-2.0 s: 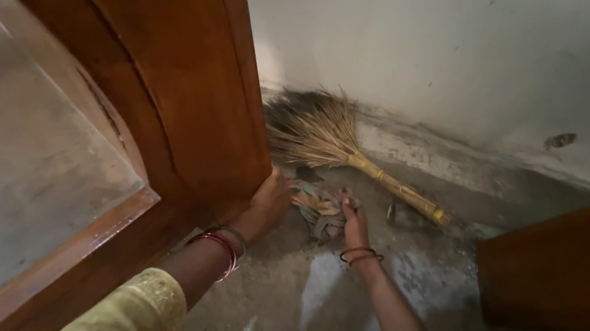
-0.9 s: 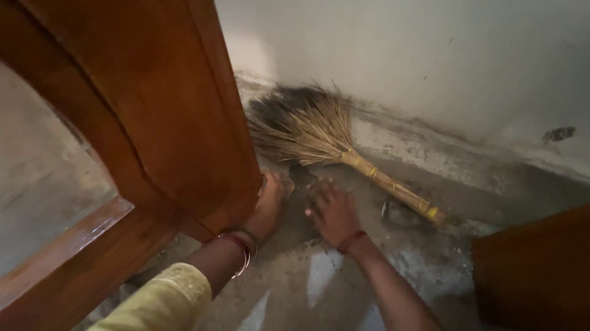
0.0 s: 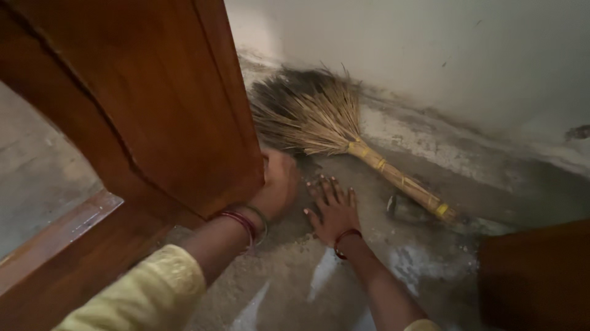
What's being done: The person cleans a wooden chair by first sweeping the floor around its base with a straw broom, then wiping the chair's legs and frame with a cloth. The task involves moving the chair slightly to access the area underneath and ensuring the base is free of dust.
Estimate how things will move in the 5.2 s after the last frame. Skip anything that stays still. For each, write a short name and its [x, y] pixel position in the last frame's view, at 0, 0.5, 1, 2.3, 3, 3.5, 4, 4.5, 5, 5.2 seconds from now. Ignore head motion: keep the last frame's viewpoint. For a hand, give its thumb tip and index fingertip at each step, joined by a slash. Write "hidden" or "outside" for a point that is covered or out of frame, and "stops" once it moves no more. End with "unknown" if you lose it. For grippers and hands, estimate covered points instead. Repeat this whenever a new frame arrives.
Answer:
crumpled multicolored cleaning cloth: [267, 170] [267, 171] [287, 186] [283, 193] [268, 166] [259, 162] [280, 179] [283, 188] stops
left hand: [282, 184]/[279, 174] [274, 192]/[271, 185] [284, 199]/[282, 173] [276, 190]/[276, 172] [279, 186]/[275, 171] [275, 176]/[272, 163] [286, 198]/[276, 175] [280, 200]/[276, 189] [249, 202]/[270, 192] [252, 197]/[265, 194]

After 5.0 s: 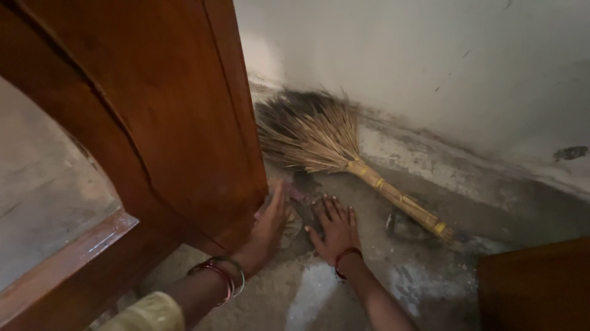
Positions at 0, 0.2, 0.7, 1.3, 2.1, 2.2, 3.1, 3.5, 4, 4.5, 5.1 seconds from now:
crumpled multicolored cleaning cloth: [288, 208] [290, 208] [288, 215] [274, 197] [285, 206] [287, 207] [283, 208] [283, 206] [280, 203] [277, 205] [281, 209]
left hand: [254, 226]/[274, 215] [257, 221]/[270, 217] [269, 229]/[269, 217] [276, 228]/[279, 210] [283, 240]/[297, 212] [278, 235]/[285, 216] [281, 243]/[288, 217] [285, 231]/[286, 216] [294, 220]/[294, 203] [287, 231]/[287, 214] [278, 241]/[283, 222]

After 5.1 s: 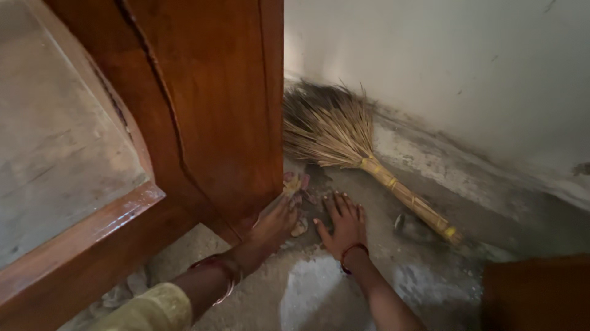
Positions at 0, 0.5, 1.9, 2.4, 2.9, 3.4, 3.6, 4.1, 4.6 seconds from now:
crumpled multicolored cleaning cloth: [293, 200] [295, 198] [284, 197] [286, 214] [289, 210] [277, 209] stops
left hand: [289, 233]/[294, 214] [280, 226]/[297, 214] [274, 207]/[280, 192] [290, 220]/[295, 209] [266, 241]/[289, 218] [254, 241]/[282, 202] [210, 264]/[254, 201] [187, 315]/[220, 233] [208, 327]/[233, 281]
right hand: [317, 221]/[328, 197] [320, 221]/[331, 197] [319, 220]/[329, 196] [320, 220]/[329, 197] [318, 218]/[327, 193] [305, 212]/[314, 178] [313, 211]/[325, 171] [307, 243]/[321, 193] [306, 272]/[314, 216]

